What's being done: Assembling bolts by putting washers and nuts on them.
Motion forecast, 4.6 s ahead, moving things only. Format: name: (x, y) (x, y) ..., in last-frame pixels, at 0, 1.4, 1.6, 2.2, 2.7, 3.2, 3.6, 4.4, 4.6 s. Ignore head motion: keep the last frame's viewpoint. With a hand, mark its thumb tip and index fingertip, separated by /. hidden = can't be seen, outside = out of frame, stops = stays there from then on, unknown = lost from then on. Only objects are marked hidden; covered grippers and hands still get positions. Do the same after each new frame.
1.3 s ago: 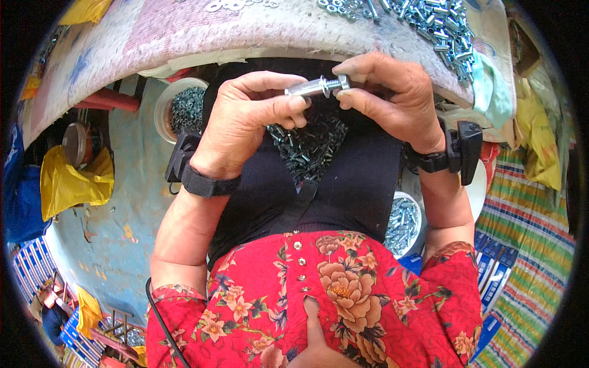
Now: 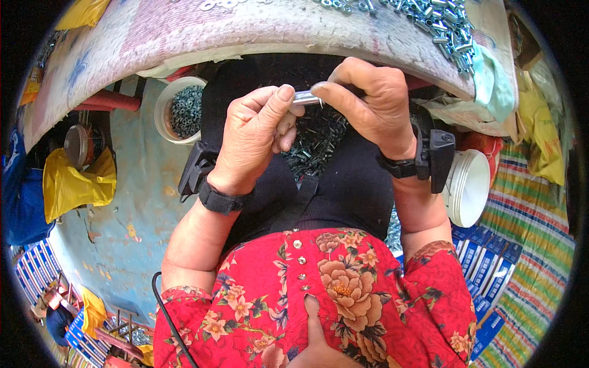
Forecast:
steel sleeve bolt with washer and nut: (308, 97) (319, 108) (316, 115) (312, 112) hidden hidden hidden hidden hidden
steel bolt: hidden hidden hidden outside (369, 1) (376, 4) (385, 8) (315, 89) (312, 77)
steel sleeve: hidden hidden hidden hidden hidden hidden outside (305, 88) (306, 84)
left hand: (288, 88)/(300, 112) (297, 100)/(301, 123) (297, 97)/(292, 134) (290, 99)/(289, 131) (292, 40)/(293, 29) outside outside (296, 80)/(307, 81) (299, 77)/(313, 79)
right hand: (314, 98)/(329, 82) (336, 119)/(341, 100) (341, 122)/(340, 106) (328, 113)/(330, 111) (365, 5)/(376, 9) (386, 4)/(386, 8) (392, 26)/(389, 19) (299, 130)/(332, 87) (288, 132)/(323, 73)

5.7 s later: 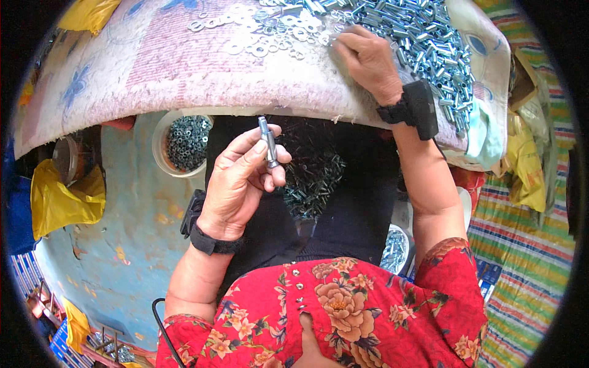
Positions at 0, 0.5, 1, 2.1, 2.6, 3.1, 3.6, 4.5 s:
steel bolt: (268, 142) (268, 149) (296, 139) (346, 130) (350, 141) (362, 159) (364, 171) (356, 143)
steel sleeve: (270, 147) (271, 151) (294, 138) (333, 132) (339, 138) (344, 145) (344, 154) (338, 132)
flat steel washer: hidden (303, 54) (315, 92) (336, 123) (342, 128) (354, 140) (356, 151) (342, 123)
steel hex nut: hidden hidden hidden (372, 74) (346, 121) (368, 138) (371, 152) (345, 116)
left hand: (259, 143)/(273, 129) (264, 147)/(277, 135) (293, 143)/(300, 127) (333, 139)/(338, 124) (342, 144)/(344, 128) (347, 154)/(350, 141) (346, 162)/(351, 149) (336, 143)/(340, 133)
right hand: (337, 45)/(335, 38) (302, 58)/(307, 54) (322, 90)/(309, 82) (365, 73)/(372, 66) (357, 126)/(358, 114) (371, 147)/(377, 129) (373, 162)/(382, 146) (349, 234)/(351, 209)

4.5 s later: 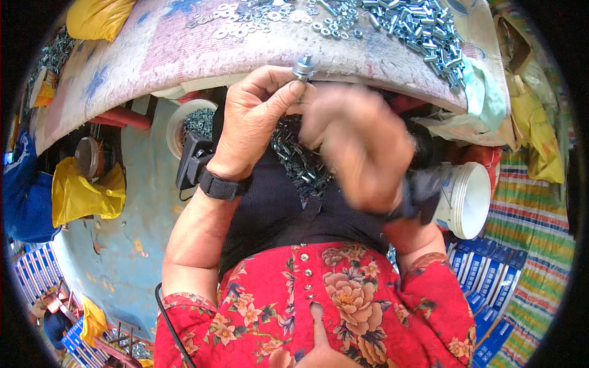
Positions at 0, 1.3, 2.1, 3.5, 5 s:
steel bolt: hidden hidden (336, 81) (250, 99) (302, 92)
steel sleeve: hidden outside (291, 85) (252, 101) (299, 94)
left hand: (300, 88)/(305, 82) outside (270, 78)/(287, 82) (233, 93)/(248, 87) (306, 103)/(303, 89)
right hand: (309, 153)/(299, 120) (328, 14)/(327, 7) (333, 86)/(372, 63) (300, 25)/(301, 16) (307, 86)/(299, 80)

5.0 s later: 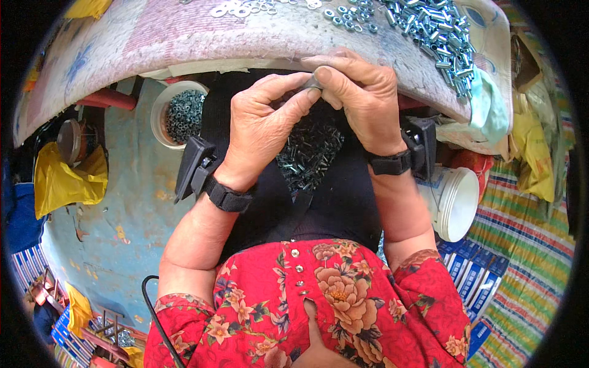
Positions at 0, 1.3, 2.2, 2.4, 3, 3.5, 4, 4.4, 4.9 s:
steel bolt: (310, 83) (322, 77) (332, 90) (326, 98) (293, 67) (309, 118) (313, 119) hidden hidden
steel sleeve: (306, 85) (318, 82) (325, 94) (323, 98) (292, 76) (304, 101) (312, 119) hidden hidden
flat steel washer: (316, 80) (324, 76) (338, 87) (328, 81) (293, 65) hidden hidden hidden hidden
steel hex nut: hidden (331, 69) (349, 84) (334, 76) (295, 58) hidden hidden hidden hidden
left hand: (314, 96)/(310, 79) (319, 91)/(322, 80) (331, 110)/(325, 98) (331, 109)/(325, 99) (305, 92)/(291, 85) (315, 127)/(302, 116) (314, 125)/(305, 113) outside outside
right hand: (318, 79)/(309, 69) (339, 77)/(332, 59) (354, 99)/(355, 84) (344, 86)/(355, 78) (336, 170)/(333, 112) (315, 111)/(348, 112) (315, 111)/(343, 122) outside outside

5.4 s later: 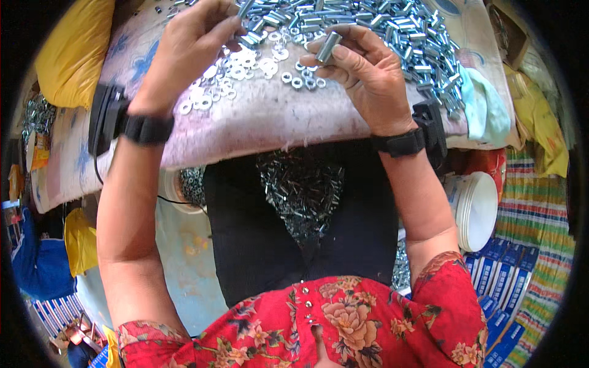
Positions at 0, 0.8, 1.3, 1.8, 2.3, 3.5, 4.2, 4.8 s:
steel bolt: (245, 9) (276, 201) (282, 190) (256, 174) (252, 167) (287, 157) (278, 145) (275, 147)
steel sleeve: (328, 47) (296, 190) (288, 186) (255, 178) (252, 170) (282, 160) (274, 152) (271, 153)
flat steel washer: hidden hidden hidden hidden (270, 64) (291, 160) (279, 146) (275, 147)
steel hex nut: hidden hidden hidden hidden hidden hidden (300, 66) (276, 139)
left hand: (238, 21)/(240, 18) (267, 213)/(270, 202) (277, 205)/(275, 176) (256, 190)/(258, 171) (253, 182)/(255, 163) (288, 172)/(286, 151) (277, 166)/(278, 146) (271, 163)/(278, 148)
right hand: (342, 48)/(330, 30) (297, 197)/(288, 173) (265, 198)/(280, 182) (277, 64)/(289, 53) (269, 71)/(269, 67) (298, 155)/(288, 152) (302, 72)/(299, 57) (288, 146)/(276, 132)

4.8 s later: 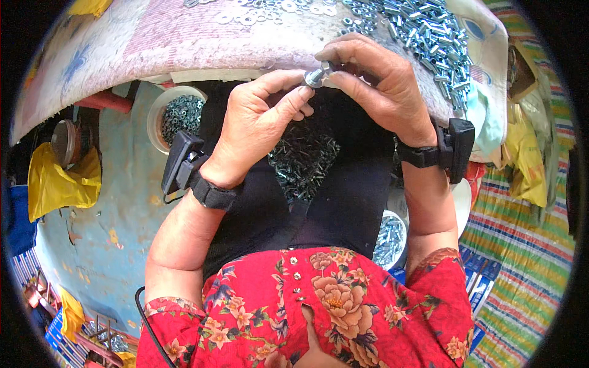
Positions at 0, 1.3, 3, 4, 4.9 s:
steel bolt: (314, 78) (340, 101) hidden hidden hidden
flat steel washer: (314, 78) (341, 100) hidden hidden hidden
steel hex nut: (325, 67) (358, 99) hidden hidden hidden
steel bolt: hidden hidden (326, 66) (358, 124) (264, 85)
steel sleeve: hidden hidden (265, 32) (331, 120) (269, 88)
left hand: (306, 92)/(314, 82) (328, 111)/(335, 102) (243, 31)/(274, 18) (335, 122)/(337, 112) (259, 73)/(278, 84)
right hand: (334, 78)/(328, 60) (353, 110)/(356, 90) (333, 83)/(330, 73) (363, 136)/(364, 80) (343, 9)/(340, 1)

